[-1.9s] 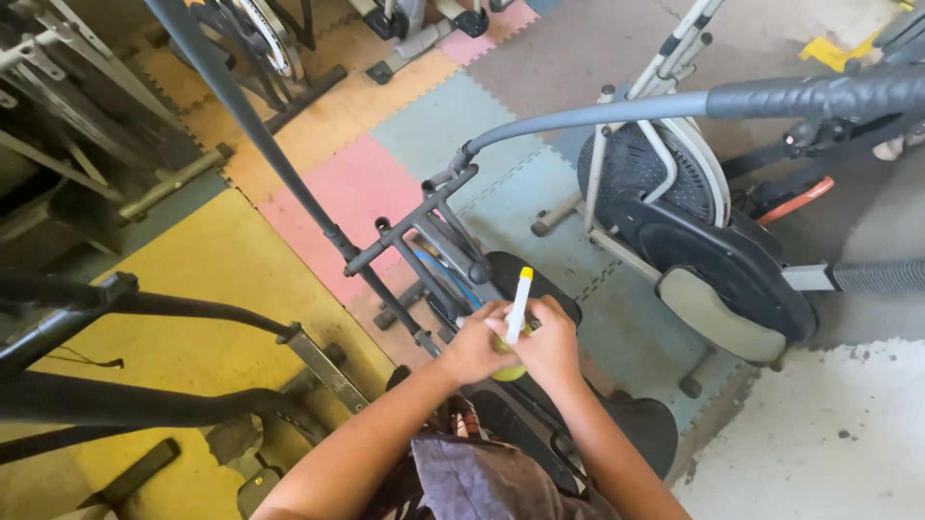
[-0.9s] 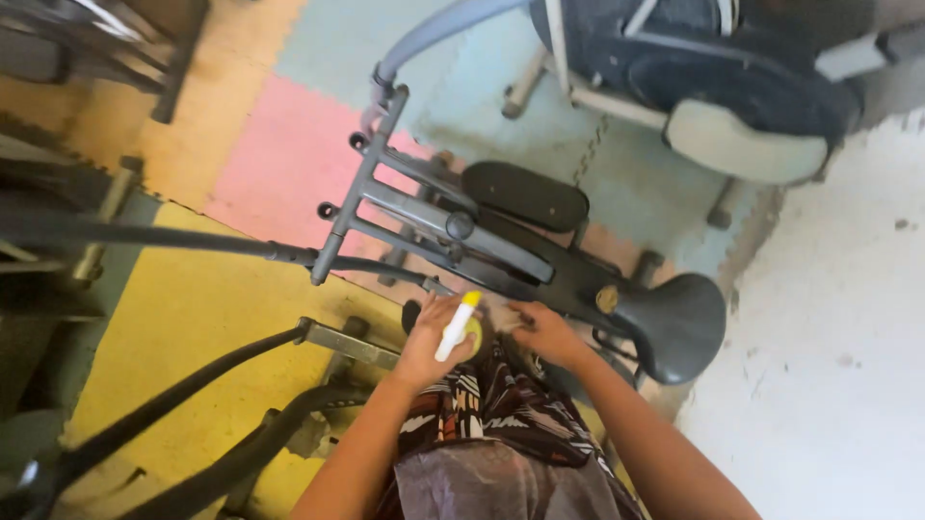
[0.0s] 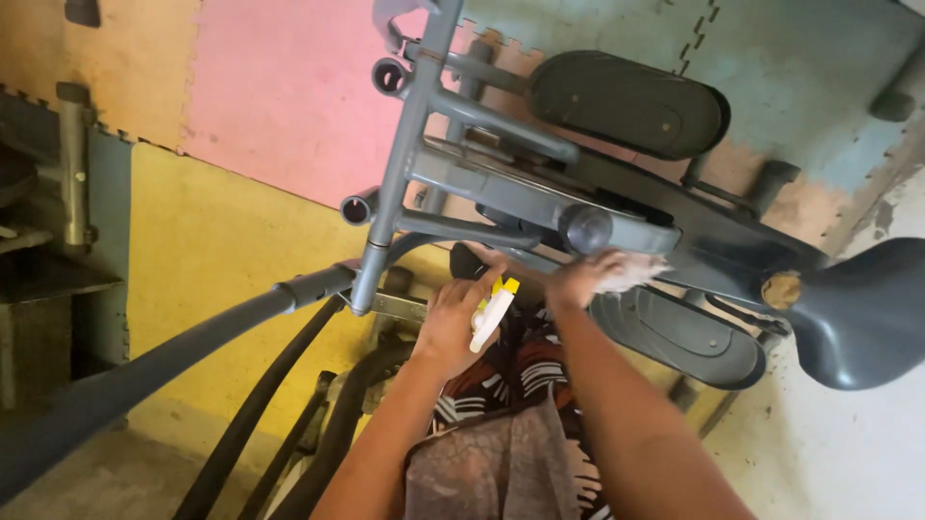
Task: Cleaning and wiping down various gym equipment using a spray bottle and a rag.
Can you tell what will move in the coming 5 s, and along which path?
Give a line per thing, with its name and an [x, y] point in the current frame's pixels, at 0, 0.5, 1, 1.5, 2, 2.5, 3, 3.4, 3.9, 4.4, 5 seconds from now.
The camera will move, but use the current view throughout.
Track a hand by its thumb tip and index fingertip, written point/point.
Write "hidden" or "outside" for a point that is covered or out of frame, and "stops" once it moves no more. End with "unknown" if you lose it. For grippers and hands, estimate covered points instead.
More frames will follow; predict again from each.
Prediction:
yellow spray bottle with white trigger head: [491, 316] [500, 324] [546, 321] [583, 305] [593, 296] [601, 305] [585, 342] [581, 345] [566, 305] [575, 315] [576, 323]
round frayed whitish rag: [624, 270] [471, 262] [671, 305] [605, 227] [697, 223] [774, 267] [583, 321] [571, 335] [643, 331] [543, 295] [605, 338]
left hand: [493, 333]/[499, 268] [503, 341]/[515, 280] [537, 341]/[562, 286] [580, 325]/[604, 265] [590, 314]/[622, 261] [594, 321]/[634, 275] [573, 353]/[620, 327] [564, 351]/[603, 335] [558, 312]/[591, 297] [566, 321]/[603, 306] [567, 327]/[606, 313]
right hand: [543, 268]/[587, 262] [501, 304]/[495, 291] [661, 319]/[663, 313] [584, 252]/[590, 231] [681, 267]/[668, 232] [734, 306]/[756, 265] [571, 348]/[579, 327] [563, 357]/[570, 336] [617, 320]/[651, 310] [521, 288]/[537, 273] [611, 335]/[607, 333]

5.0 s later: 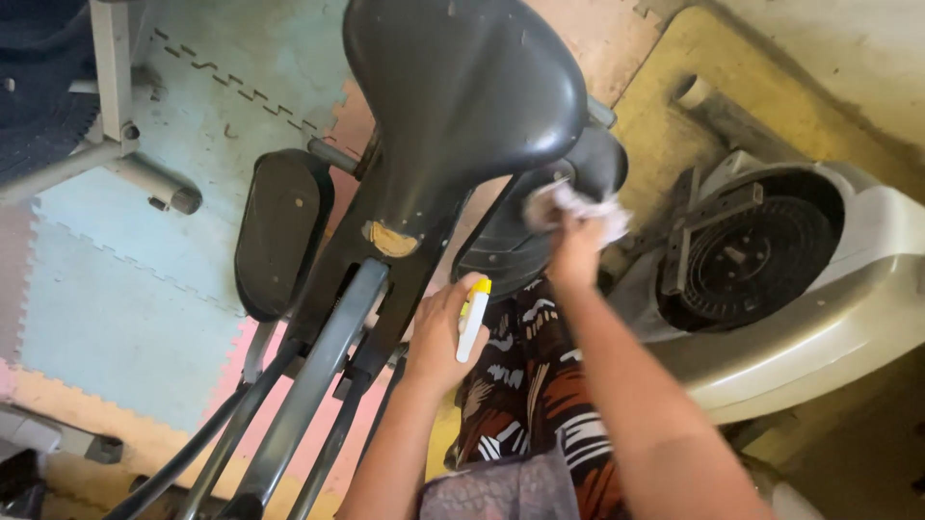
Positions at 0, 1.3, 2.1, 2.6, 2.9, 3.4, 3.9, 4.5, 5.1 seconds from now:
yellow spray bottle with white trigger head: [473, 321] [554, 423] outside outside outside outside outside outside outside
round frayed whitish rag: [575, 212] [657, 371] outside outside outside outside outside outside outside
left hand: [478, 330]/[475, 276] [556, 448]/[567, 392] outside outside outside outside outside outside outside
right hand: [572, 206]/[570, 207] [736, 381]/[631, 333] outside outside outside outside outside outside outside

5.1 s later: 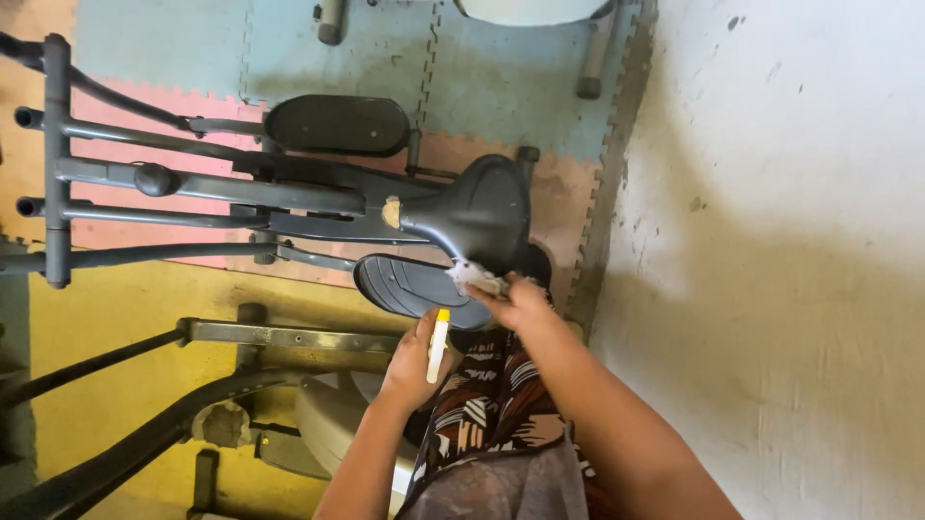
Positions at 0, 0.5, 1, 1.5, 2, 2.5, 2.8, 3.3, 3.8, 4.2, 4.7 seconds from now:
yellow spray bottle with white trigger head: [437, 348] [436, 351] [437, 342] [443, 339] [439, 342] [415, 328] [374, 278] [381, 216] [385, 210] [384, 194] [390, 189]
round frayed whitish rag: [477, 279] [486, 247] [516, 188] [496, 262] [572, 228] [501, 206] [442, 170] [436, 161] [420, 159] [442, 187] [448, 180]
left hand: [445, 352]/[435, 305] [442, 355]/[434, 310] [446, 343]/[437, 297] [452, 341]/[440, 295] [448, 347]/[433, 303] [424, 325]/[404, 284] [400, 281]/[371, 251] [398, 222]/[383, 185] [405, 219]/[397, 182] [406, 197]/[386, 169] [409, 195]/[391, 160]
right hand: [507, 272]/[488, 265] [483, 290]/[465, 252] [520, 205]/[518, 180] [508, 293]/[474, 281] [591, 216]/[587, 225] [515, 189]/[501, 191] [447, 159]/[444, 162] [441, 163]/[444, 167] [428, 175]/[432, 174] [439, 196]/[458, 200] [446, 186]/[456, 188]

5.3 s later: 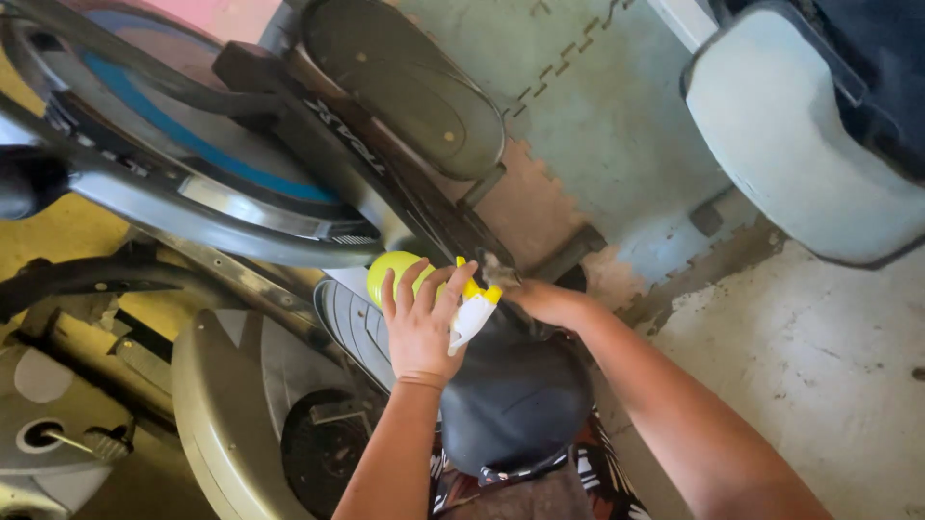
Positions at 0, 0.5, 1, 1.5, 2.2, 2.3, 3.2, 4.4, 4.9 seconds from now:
yellow spray bottle with white trigger head: [434, 295] [437, 295] [435, 290] [432, 290] [437, 290] [437, 293] [437, 298] [458, 297] [478, 317]
round frayed whitish rag: [499, 273] [460, 203] hidden hidden [479, 260] [487, 271] [534, 318] [524, 335] [479, 285]
left hand: [466, 315]/[474, 263] [467, 315]/[475, 265] [468, 307]/[475, 254] [464, 302]/[471, 259] [469, 312]/[478, 265] [468, 311]/[480, 265] [464, 335]/[486, 272] [466, 338]/[497, 283] [484, 344]/[512, 313]
right hand: [504, 289]/[506, 294] [454, 209]/[462, 222] [497, 296]/[488, 297] [490, 295]/[495, 309] [502, 303]/[493, 287] [505, 306]/[493, 289] [541, 329]/[542, 330] [538, 362]/[528, 357] [474, 295]/[482, 289]

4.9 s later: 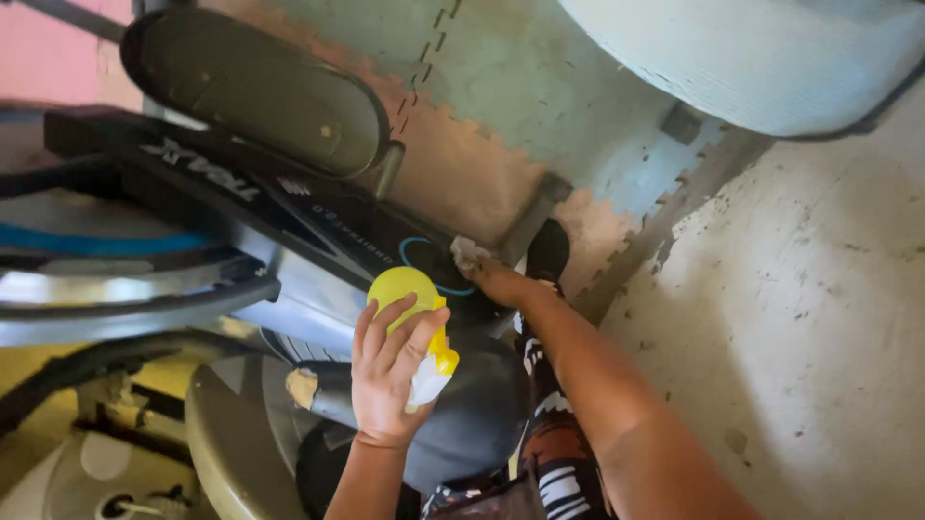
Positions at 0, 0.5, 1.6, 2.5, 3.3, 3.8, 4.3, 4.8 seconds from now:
yellow spray bottle with white trigger head: [415, 329] [421, 335] [524, 319] [559, 308] [554, 295] [546, 309] [522, 367] outside
round frayed whitish rag: [467, 254] [509, 291] [486, 301] [500, 307] [512, 299] [493, 348] [470, 405] outside
left hand: [442, 349]/[444, 309] [450, 340]/[448, 295] [529, 335]/[514, 281] [552, 335]/[590, 295] [552, 339]/[596, 283] [546, 331]/[584, 290] [537, 368]/[530, 321] outside
right hand: [465, 268]/[475, 255] [527, 329]/[511, 326] [491, 307]/[470, 288] [503, 319]/[486, 325] [493, 310]/[486, 302] [468, 395]/[463, 366] [450, 429]/[459, 401] outside/[498, 509]

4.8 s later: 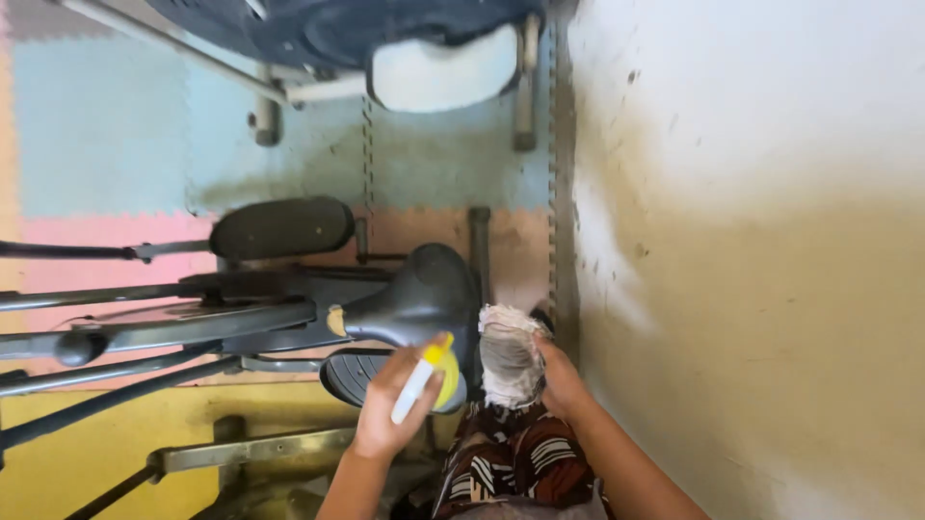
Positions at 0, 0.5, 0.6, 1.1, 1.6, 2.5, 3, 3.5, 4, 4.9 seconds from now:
yellow spray bottle with white trigger head: [431, 380] [414, 509] outside outside outside outside outside outside outside hidden
round frayed whitish rag: [509, 355] [476, 401] [472, 447] outside outside outside [206, 512] [93, 448] outside hidden
left hand: [438, 369]/[436, 338] [435, 495]/[432, 449] outside/[428, 497] outside outside outside outside [228, 500]/[190, 485] outside unknown
right hand: [535, 334]/[511, 337] [514, 375]/[472, 371] [510, 420]/[461, 428] outside outside [211, 516]/[234, 514] [230, 517]/[238, 511] [69, 444]/[102, 467] outside unknown

